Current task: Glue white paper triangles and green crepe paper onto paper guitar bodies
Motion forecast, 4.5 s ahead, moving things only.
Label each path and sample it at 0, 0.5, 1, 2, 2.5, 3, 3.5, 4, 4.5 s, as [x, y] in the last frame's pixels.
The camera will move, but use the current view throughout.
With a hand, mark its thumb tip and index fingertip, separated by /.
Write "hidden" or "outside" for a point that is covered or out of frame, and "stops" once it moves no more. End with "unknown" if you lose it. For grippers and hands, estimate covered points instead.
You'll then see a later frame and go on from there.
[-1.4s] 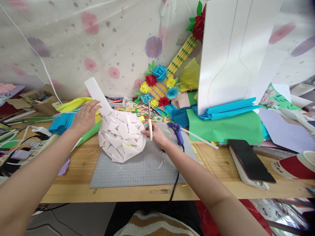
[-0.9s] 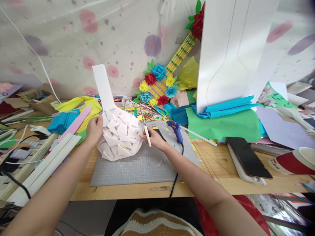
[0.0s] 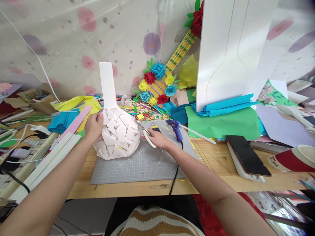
white paper guitar body: [116, 130] [116, 129] [116, 128] [116, 134] [114, 137] [112, 140] [113, 143] [115, 145] [116, 147]
white-handled scissors: [145, 132] [145, 132] [145, 130] [140, 126] [138, 128] [145, 128] [144, 132] [147, 136] [148, 137]
left hand: [102, 115]/[101, 120] [102, 115]/[100, 119] [102, 113]/[101, 117] [109, 114]/[110, 116] [112, 116]/[111, 119] [111, 119]/[110, 123] [113, 122]/[112, 123] [113, 125]/[112, 124] [128, 135]/[130, 131]
right hand: [141, 136]/[146, 137] [142, 135]/[148, 137] [142, 134]/[147, 133] [136, 131]/[143, 130] [135, 133]/[142, 131] [142, 131]/[149, 132] [146, 135]/[150, 129] [152, 134]/[154, 131] [173, 131]/[180, 130]

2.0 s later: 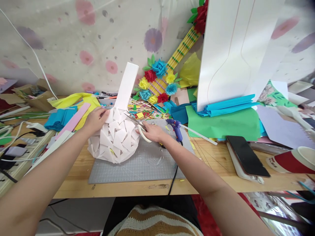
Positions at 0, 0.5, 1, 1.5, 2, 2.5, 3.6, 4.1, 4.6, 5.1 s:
white paper guitar body: [115, 132] [113, 136] [110, 139] [112, 142] [113, 144] [115, 146] stops
white-handled scissors: [139, 125] [138, 127] [145, 127] [144, 131] [146, 136] stops
blue hot glue gun: [175, 126] [175, 126] [175, 126] [175, 126] [175, 126] [176, 126] [141, 123] [140, 123] [146, 119] [153, 119]
left hand: [108, 112]/[109, 115] [111, 114]/[110, 117] [110, 117]/[109, 122] [112, 120]/[111, 122] [112, 123]/[111, 123] [127, 134]/[129, 130] [126, 132]/[128, 130] [126, 133]/[128, 130] [127, 133]/[129, 132] [127, 135]/[129, 131]
right hand: [136, 130]/[142, 129] [134, 132]/[142, 130] [141, 130]/[148, 131] [146, 134]/[150, 128] [152, 134]/[154, 131] [173, 130]/[180, 130] [138, 126]/[143, 131] [137, 127]/[143, 131] [144, 123]/[147, 128] [150, 122]/[153, 129]

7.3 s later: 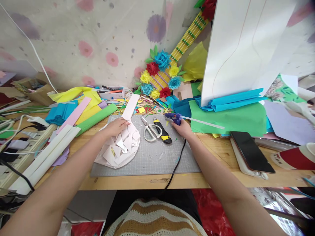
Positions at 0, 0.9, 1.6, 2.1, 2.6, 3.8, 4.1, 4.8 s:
blue hot glue gun: [174, 118] [175, 117] [175, 118] [163, 113] hidden [139, 112] [138, 112] [151, 115]
left hand: [127, 123]/[129, 125] [122, 128]/[129, 126] [125, 126]/[130, 128] [127, 126]/[129, 127] [126, 126]/[130, 124] [133, 125]/[132, 123] [132, 124]/[131, 124] [129, 122]/[130, 121]
right hand: [171, 123]/[175, 121] [171, 123]/[175, 122] [172, 122]/[175, 121] [159, 120]/[161, 119] unknown

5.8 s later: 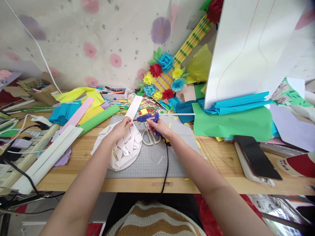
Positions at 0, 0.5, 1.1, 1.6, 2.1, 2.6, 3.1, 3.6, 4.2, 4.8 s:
blue hot glue gun: [149, 117] [156, 117] [180, 120] stops
left hand: [131, 123]/[131, 123] [132, 123]/[131, 124] [132, 124]/[132, 125] [132, 125]/[132, 126] [132, 126]/[133, 125] [130, 125]/[132, 124] [127, 127]/[132, 125] stops
right hand: [145, 119]/[150, 126] [152, 118]/[156, 126] [175, 122]/[179, 123] [162, 129]/[164, 130] [135, 124]/[134, 124] [137, 123]/[137, 124] [137, 126]/[136, 127] [138, 126]/[135, 126] [139, 126]/[134, 127] [150, 114]/[150, 114]

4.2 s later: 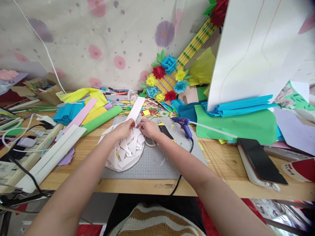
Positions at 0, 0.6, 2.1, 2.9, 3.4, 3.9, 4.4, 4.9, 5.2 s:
blue hot glue gun: [183, 123] [183, 123] [183, 123] [183, 123] [183, 123] [189, 122] [186, 114] [154, 119] [152, 120]
left hand: [129, 129]/[135, 126] [128, 129]/[134, 126] [134, 127]/[136, 123] [134, 125]/[135, 125] stops
right hand: [142, 127]/[136, 128] [153, 115]/[152, 115] [136, 125]/[140, 120] [137, 125]/[141, 121] [175, 131]/[183, 137] [186, 126]/[194, 129] [181, 125]/[183, 122] [151, 124]/[156, 128] [149, 124]/[154, 128]

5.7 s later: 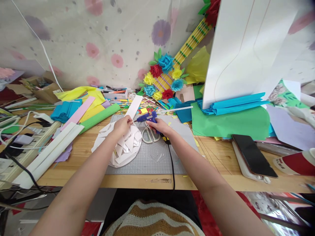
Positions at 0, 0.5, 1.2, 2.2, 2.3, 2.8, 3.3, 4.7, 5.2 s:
blue hot glue gun: [148, 117] [147, 117] [176, 115] [177, 119] stops
left hand: [131, 122]/[131, 123] [131, 122]/[131, 123] [131, 122]/[131, 123] [131, 121]/[131, 122] [131, 121]/[131, 122] [131, 121]/[130, 122] [131, 121]/[130, 122] [128, 124]/[125, 120] [129, 125]/[125, 120]
right hand: [145, 122]/[151, 125] [144, 121]/[151, 125] [170, 120]/[173, 120] [140, 123]/[139, 122] [137, 122]/[136, 121] [133, 121]/[133, 120] [133, 120]/[133, 120] [131, 121]/[133, 119] unknown

